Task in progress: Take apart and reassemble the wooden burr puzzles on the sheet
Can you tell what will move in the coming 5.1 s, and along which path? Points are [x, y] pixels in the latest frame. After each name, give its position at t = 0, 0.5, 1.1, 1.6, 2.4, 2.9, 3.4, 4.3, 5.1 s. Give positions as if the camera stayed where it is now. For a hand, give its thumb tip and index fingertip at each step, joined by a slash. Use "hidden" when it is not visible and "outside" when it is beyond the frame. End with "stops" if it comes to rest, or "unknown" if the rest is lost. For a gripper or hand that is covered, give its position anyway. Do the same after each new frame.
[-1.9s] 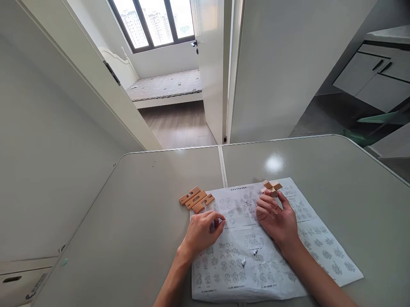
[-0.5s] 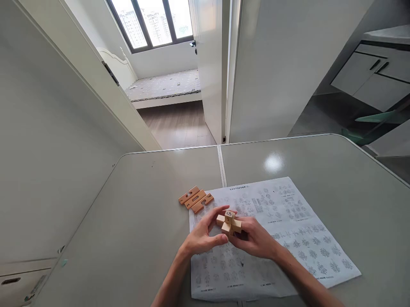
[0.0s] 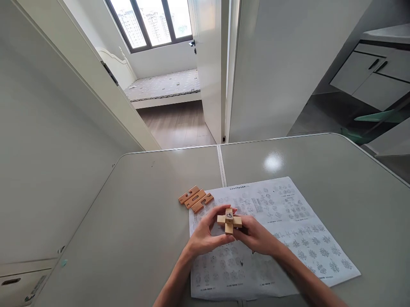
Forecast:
light wooden notched bar with logo: [229, 216] [227, 214] [227, 221] [227, 223] [231, 224] [227, 232] [225, 221] [224, 213] [225, 222]
light wooden notched bar: [229, 222] [228, 218] [228, 227] [227, 229] [231, 230] [229, 239] [227, 227] [227, 221] [225, 220]
light wooden C-shaped piece: [229, 226] [229, 222] [227, 230] [226, 234] [231, 235] [226, 244] [227, 232] [228, 223] [228, 219]
left hand: [236, 242]/[231, 207] [237, 234]/[228, 206] [231, 250]/[234, 216] [235, 253]/[234, 217] [238, 254]/[237, 219] [225, 271]/[240, 229] [232, 252]/[233, 215] [221, 240]/[229, 206] [233, 237]/[227, 211]
right hand: [229, 229]/[235, 238] [231, 224]/[224, 228] [230, 236]/[237, 252] [228, 240]/[233, 251] [230, 239]/[240, 256] [231, 250]/[229, 264] [231, 236]/[239, 249] [230, 228]/[230, 241] [232, 224]/[238, 229]

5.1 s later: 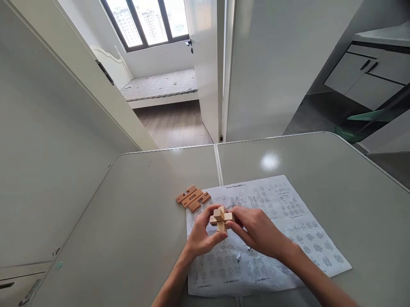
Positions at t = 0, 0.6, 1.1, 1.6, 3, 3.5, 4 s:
light wooden notched bar with logo: [221, 220] [209, 220] [208, 231] [202, 254] [225, 272] [224, 283] [223, 274]
light wooden notched bar: [221, 218] [210, 225] [211, 240] [208, 256] [234, 270] [234, 279] [234, 273]
light wooden C-shaped piece: [224, 217] [215, 225] [215, 241] [212, 253] [239, 262] [241, 271] [241, 266]
left hand: [229, 234]/[224, 210] [202, 222]/[216, 225] [197, 229]/[220, 234] [198, 276]/[213, 237] [262, 283]/[226, 261] outside/[229, 267] outside/[230, 249]
right hand: [228, 221]/[234, 227] [213, 234]/[223, 235] [213, 254]/[226, 251] [224, 264]/[227, 272] [243, 290]/[237, 284] [233, 285]/[243, 296] [233, 271]/[238, 284]

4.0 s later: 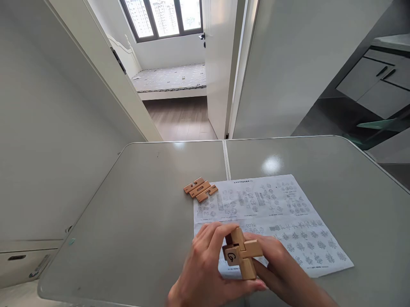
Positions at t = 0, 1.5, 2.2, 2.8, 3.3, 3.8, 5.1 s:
light wooden notched bar with logo: [233, 255] [215, 245] [220, 247] [227, 260] [225, 260] [225, 269] [226, 286]
light wooden notched bar: [243, 255] [212, 245] [212, 244] [216, 255] [214, 259] [213, 266] [213, 301]
light wooden C-shaped piece: [250, 249] [218, 235] [226, 241] [236, 254] [234, 255] [236, 262] [243, 298]
left hand: [272, 293]/[241, 232] [216, 259]/[218, 240] [223, 278]/[223, 236] [236, 292]/[223, 234] [239, 292]/[225, 236] outside/[223, 245] outside/[229, 266]
right hand: [242, 253]/[246, 266] [226, 252]/[242, 267] [230, 243]/[232, 252] [243, 256]/[236, 260] [241, 256]/[228, 252] [243, 262]/[233, 264] [255, 293]/[236, 276]

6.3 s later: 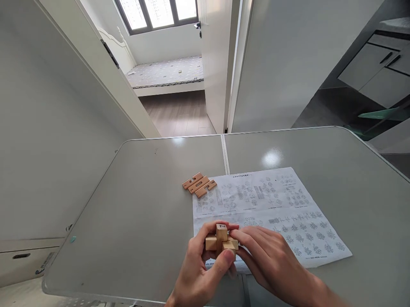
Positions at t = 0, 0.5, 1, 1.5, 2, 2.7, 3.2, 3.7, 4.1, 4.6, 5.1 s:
light wooden notched bar with logo: [221, 235] [221, 232] [220, 225] [220, 224] [220, 222] [217, 230] [216, 226] [202, 232] [199, 208] [194, 210] [194, 210]
light wooden notched bar: [213, 244] [213, 237] [214, 231] [215, 230] [215, 232] [212, 235] [213, 231] [224, 220] [229, 216] [224, 225] [217, 236]
light wooden C-shaped piece: [229, 246] [227, 240] [226, 233] [225, 232] [226, 233] [224, 236] [225, 232] [227, 220] [232, 217] [229, 224] [224, 237]
left hand: [232, 247]/[232, 230] [231, 241]/[228, 221] [229, 233]/[229, 218] [227, 238]/[223, 213] [227, 238]/[232, 232] [228, 235]/[226, 225] [223, 232]/[227, 220] [217, 221]/[220, 215] [204, 214]/[197, 202] [199, 227]/[203, 218] [216, 239]/[215, 253]
right hand: [238, 246]/[230, 241] [237, 241]/[230, 240] [234, 235]/[229, 237] [235, 234]/[230, 234] [235, 234]/[228, 234] [232, 240]/[227, 238] [232, 235]/[226, 234] [236, 226]/[233, 226] [240, 223]/[238, 221] [236, 222]/[235, 228] [231, 235]/[228, 239]

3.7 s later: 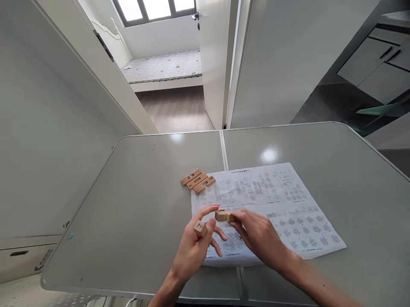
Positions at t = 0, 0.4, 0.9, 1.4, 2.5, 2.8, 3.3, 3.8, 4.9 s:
light wooden notched bar with logo: [201, 229] [197, 205] [192, 207] stops
light wooden notched bar: [223, 217] [228, 213] [222, 221] [216, 232] [219, 244] [216, 254] [194, 223] [193, 217] [194, 219]
light wooden C-shaped piece: [225, 217] [230, 213] [228, 220] [223, 233] [228, 234] [228, 231] [218, 218] [204, 217] [204, 221]
left hand: [215, 218]/[219, 212] [203, 210]/[196, 198] [198, 224]/[202, 215] [215, 235]/[213, 249] [224, 243]/[210, 261] [223, 246]/[209, 269] [196, 226]/[187, 242] [193, 223]/[186, 226] [187, 225]/[186, 226]
right hand: [235, 222]/[232, 223] [238, 219]/[237, 217] [235, 218]/[234, 224] [230, 231]/[227, 235] [221, 244]/[237, 255] [224, 231]/[235, 241] [215, 220]/[226, 234] [201, 224]/[210, 238] [250, 247]/[249, 255]

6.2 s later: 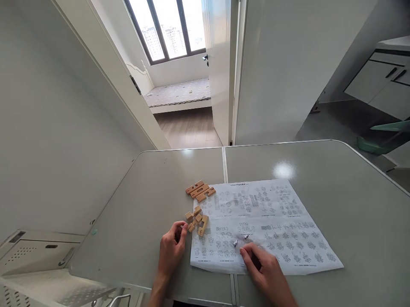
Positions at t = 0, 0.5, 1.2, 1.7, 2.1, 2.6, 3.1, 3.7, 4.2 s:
brown flat notched wooden slat: [195, 187] [195, 187] [195, 187] [195, 187] [200, 184] [197, 182] [203, 181] [221, 193] [231, 208]
brown flat slotted wooden slat: [200, 191] [200, 191] [200, 191] [200, 191] [203, 189] [201, 186] [207, 184] [224, 199] [236, 217]
brown flat notched wooden slat: [206, 194] [206, 194] [206, 194] [206, 194] [208, 193] [206, 190] [212, 187] [230, 205] [242, 225]
left hand: [187, 226]/[187, 230] [187, 226]/[188, 230] [185, 221]/[186, 224] [203, 199]/[197, 187] [207, 198]/[202, 183] [205, 194]/[198, 181] [211, 192]/[204, 177] [229, 211]/[224, 193] [229, 218]/[228, 208]
right hand: [241, 251]/[243, 262] [242, 252]/[243, 263] [239, 212]/[244, 222] [239, 210]/[243, 218] [239, 209]/[243, 218] [240, 208]/[243, 217] [240, 208]/[243, 217] [241, 206]/[243, 214] [244, 209]/[245, 212]

